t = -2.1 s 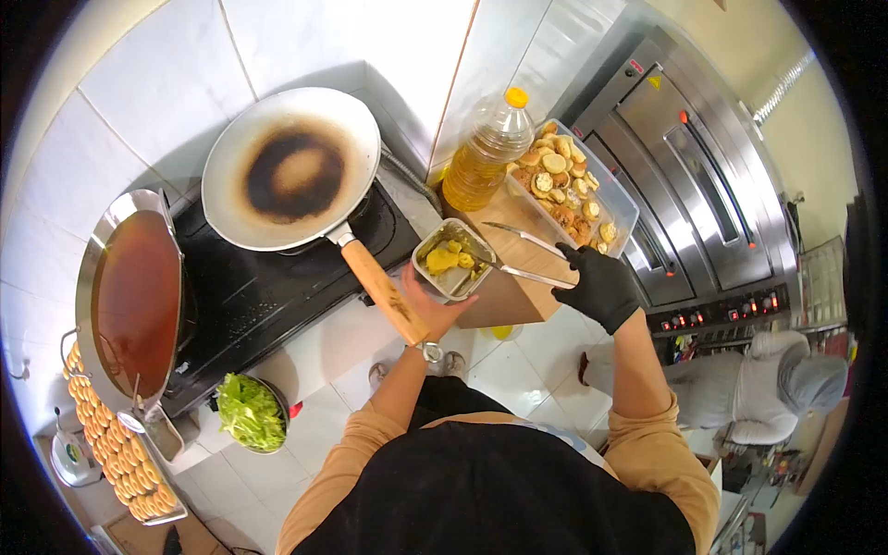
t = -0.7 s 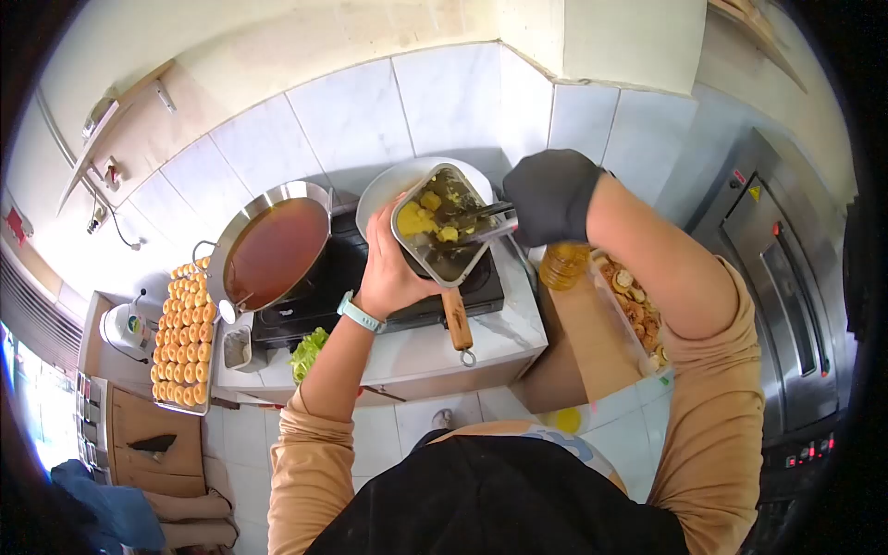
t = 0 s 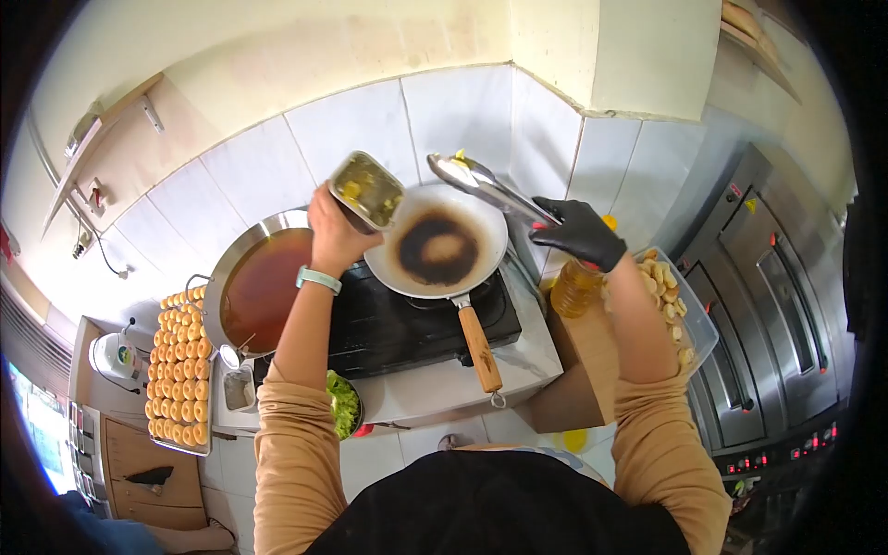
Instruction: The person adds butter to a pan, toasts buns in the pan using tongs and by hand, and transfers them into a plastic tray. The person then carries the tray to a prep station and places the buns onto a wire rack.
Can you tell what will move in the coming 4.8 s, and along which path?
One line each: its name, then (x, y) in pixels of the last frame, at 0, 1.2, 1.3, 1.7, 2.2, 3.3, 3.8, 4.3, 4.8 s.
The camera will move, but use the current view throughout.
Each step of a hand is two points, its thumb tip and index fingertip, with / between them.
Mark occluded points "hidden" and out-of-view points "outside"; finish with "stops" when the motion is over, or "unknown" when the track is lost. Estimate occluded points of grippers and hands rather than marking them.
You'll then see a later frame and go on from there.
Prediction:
small metal butter container: (366, 191) (484, 283) (472, 276) (411, 231) (392, 234) (398, 239) (383, 231) (396, 232) (380, 229)
metal tongs with red grips: (497, 193) (512, 269) (497, 263) (462, 239) (458, 226) (453, 243) (476, 241) (473, 252) (479, 236)
left hand: (378, 232)/(336, 180) (467, 330)/(462, 239) (455, 323)/(447, 232) (412, 275)/(387, 201) (383, 277)/(366, 203) (384, 282)/(374, 205) (382, 274)/(364, 202) (393, 273)/(377, 203) (388, 249)/(360, 214)
right hand: (529, 233)/(531, 222) (551, 253)/(553, 247) (535, 246)/(539, 245) (509, 222)/(497, 217) (519, 237)/(492, 210) (503, 255)/(482, 230) (524, 274)/(517, 268) (541, 271)/(510, 240) (525, 273)/(509, 209)

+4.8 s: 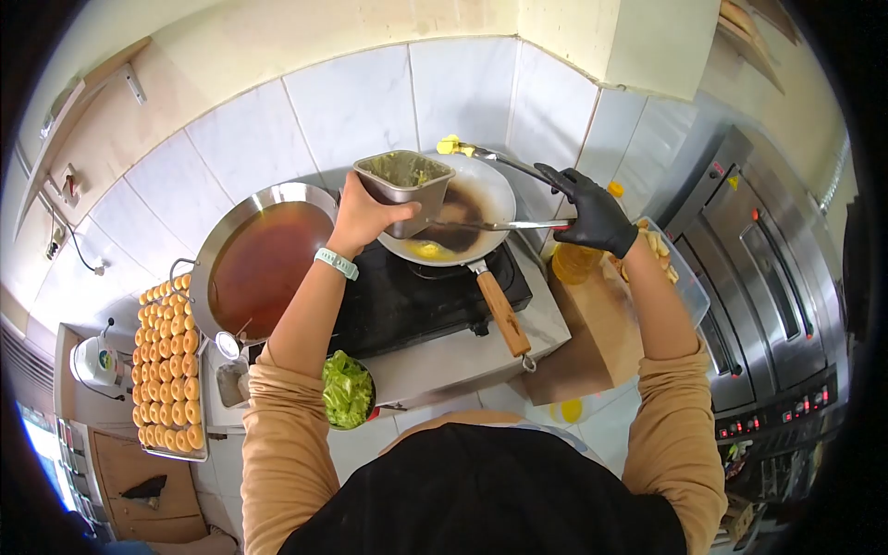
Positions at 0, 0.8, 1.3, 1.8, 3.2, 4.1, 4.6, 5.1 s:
small metal butter container: (404, 189) (418, 174) (381, 160) (342, 157) (597, 257) (556, 302) stops
metal tongs with red grips: (511, 194) (507, 191) (509, 167) (507, 178) (670, 258) (735, 325) (643, 294) (536, 252)
left hand: (415, 208)/(379, 174) (410, 213)/(390, 147) (396, 193)/(352, 143) (367, 187)/(311, 156) (625, 292)/(590, 249) (572, 330)/(535, 313) (567, 373)/(565, 384) (513, 319)/(528, 325)
right hand: (555, 231)/(541, 167) (562, 183)/(521, 152) (564, 163)/(528, 132) (555, 215)/(549, 175) (694, 301)/(693, 258) (746, 347)/(733, 354) (670, 331)/(659, 297) (561, 238)/(557, 230)

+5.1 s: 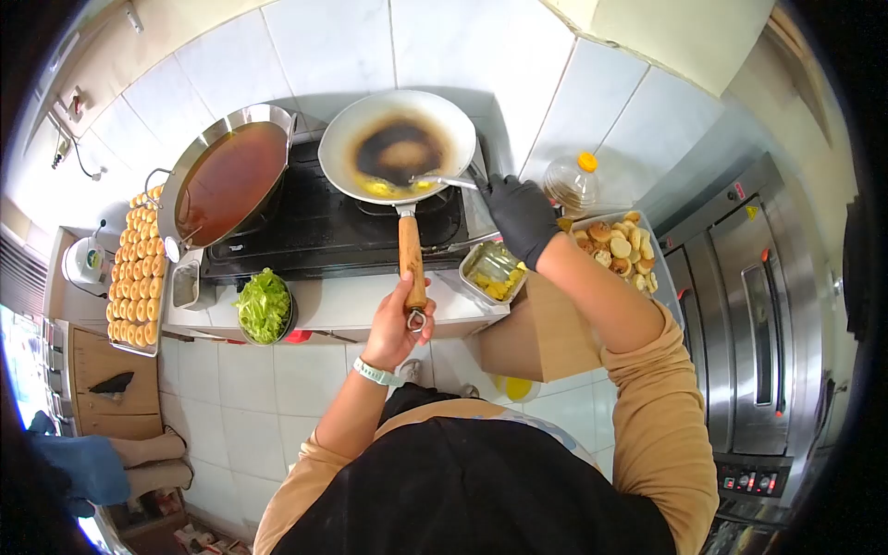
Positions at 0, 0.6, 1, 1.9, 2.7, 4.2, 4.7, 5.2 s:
metal tongs with red grips: (461, 208) (496, 217) (460, 156) (583, 261) (616, 270) (613, 283) (680, 303) (648, 277)
white frying pan with wooden handle: (398, 147) (396, 148) (397, 149) (386, 149) (405, 133) (401, 135) (403, 164) (400, 163)
left hand: (405, 273)/(430, 285) (390, 268)/(416, 284) (404, 247)/(413, 256) (378, 260)/(366, 264) (369, 269)/(373, 270) (355, 313)/(351, 299) (362, 290)/(364, 282) (374, 277)/(377, 283)
right hand: (495, 199)/(494, 189) (548, 240)/(529, 190) (500, 217)/(513, 164) (571, 347)/(606, 294) (600, 375)/(637, 311) (577, 389)/(632, 323) (661, 355)/(700, 334) (666, 304)/(669, 289)

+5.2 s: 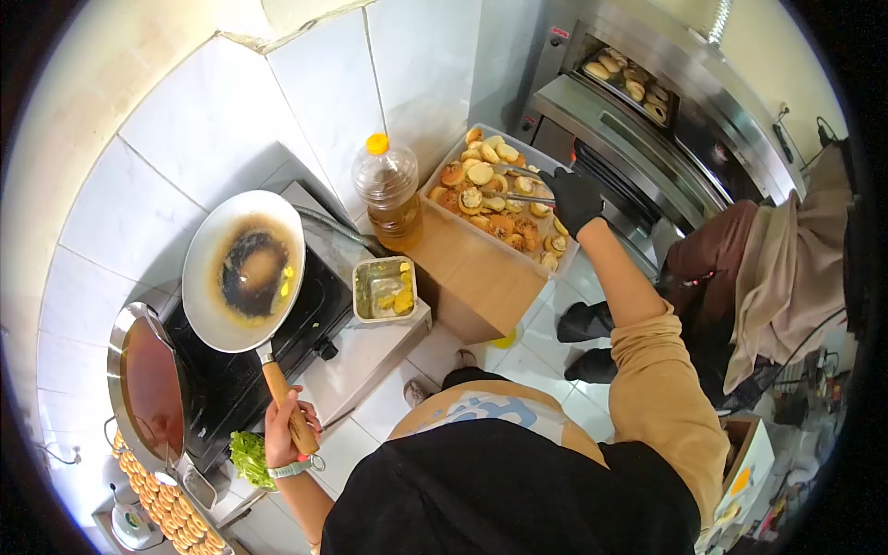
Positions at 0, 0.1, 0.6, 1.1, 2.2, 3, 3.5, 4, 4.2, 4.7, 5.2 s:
metal tongs with red grips: (519, 185) (517, 181) (408, 206) (221, 272) (533, 181) (564, 198) (526, 208) (580, 194) (567, 190) (548, 207) (554, 212)
small seeded bun: hidden hidden (330, 218) (212, 282) (230, 266) stops
left hand: (290, 393)/(299, 391) (285, 393)/(294, 390) (286, 423)/(288, 408) (282, 429)/(284, 407) (271, 421)/(250, 398) (237, 381)/(223, 367) (238, 379)/(226, 366) (236, 381)/(225, 369) (239, 385)/(226, 371) (236, 381)/(226, 368) (249, 363)/(240, 348)
right hand: (555, 194)/(547, 179) (552, 193)/(546, 176) (492, 228)/(463, 183) (247, 274)/(260, 250) (558, 228)/(570, 187) (581, 232)/(591, 201) (545, 239)/(548, 209) (605, 212)/(609, 197) (594, 218)/(594, 185) (575, 234)/(578, 212) (581, 242)/(582, 214)

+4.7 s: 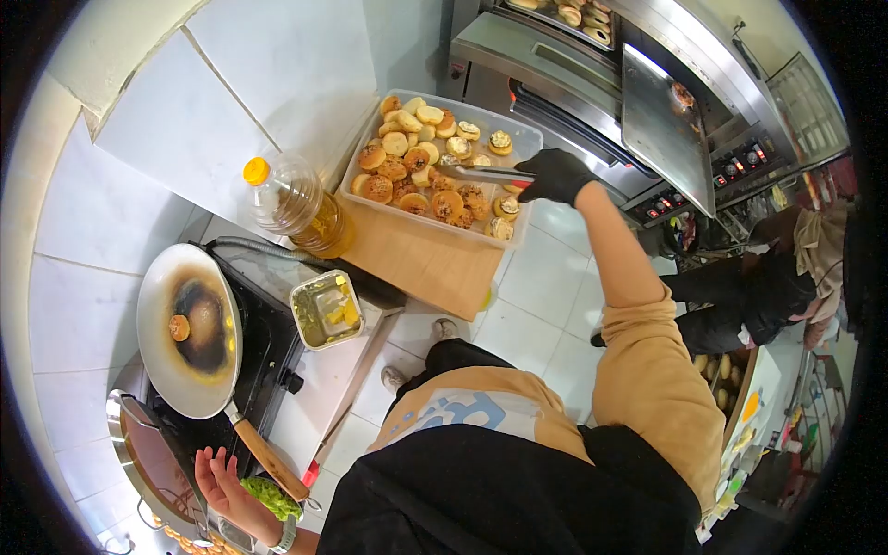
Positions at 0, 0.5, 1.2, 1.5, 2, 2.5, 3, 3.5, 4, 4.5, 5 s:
metal tongs with red grips: (486, 173) (493, 179) (505, 157) (495, 153) (464, 158) (230, 314) (182, 379) (180, 384) (196, 300) (448, 174) (274, 288)
small seeded bun: hidden hidden hidden (430, 170) (423, 174) (192, 334) (196, 382) (194, 373) (186, 329) stops
small seeded bun: hidden hidden hidden hidden hidden hidden hidden hidden hidden (418, 180) (236, 303)
left hand: (211, 464)/(200, 451) (212, 451)/(202, 435) (236, 439)/(226, 424) (250, 446)/(239, 434) (266, 454)/(256, 441) (243, 506)/(233, 499) (259, 543)/(253, 537) (261, 543)/(255, 536) (246, 519)/(241, 510) (225, 500)/(219, 489) (237, 517)/(232, 508)
right hand: (523, 201)/(523, 172) (532, 209)/(528, 173) (547, 184)/(541, 150) (541, 176)/(531, 142) (495, 170)/(486, 142) (295, 312)/(243, 269) (203, 365)/(180, 345) (186, 366)/(179, 355) (268, 298)/(196, 256) (490, 179)/(486, 163) (342, 307)/(305, 249)

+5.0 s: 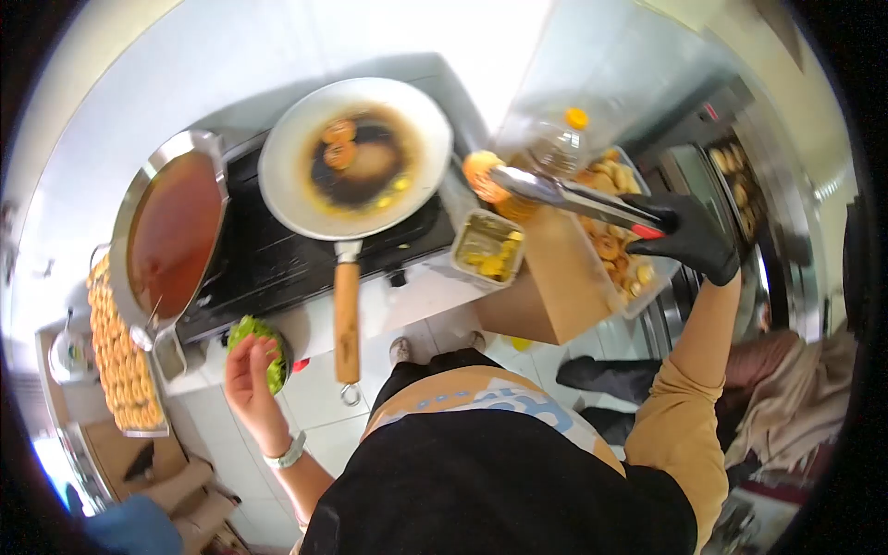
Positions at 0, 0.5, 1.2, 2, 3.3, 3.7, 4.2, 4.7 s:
metal tongs with red grips: (576, 198) (354, 172) (353, 175) (423, 298) (347, 354) (339, 337) (370, 288) (366, 288)
white frying pan with wooden handle: (355, 158) (355, 158) (355, 158) (355, 158) (355, 158) (346, 163) (336, 184) (336, 184)
small seeded bun: (483, 175) (317, 192) (324, 185) (332, 165) stops
small pale bun: hidden hidden hidden hidden (430, 264) (381, 309) (399, 264) (444, 129)
left hand: (255, 350)/(254, 337) (228, 398)/(227, 386) (230, 399)/(229, 387) (407, 299)/(424, 311) (327, 368)/(349, 380) (343, 359)/(324, 309) (385, 359)/(383, 319) (374, 364)/(381, 327)
right hand: (633, 251)/(625, 200) (404, 193)/(402, 150) (393, 182)/(369, 153) (483, 365)/(466, 301) (451, 270)/(424, 251) (403, 310)/(381, 286) (404, 268)/(387, 243) (467, 139)/(461, 115)

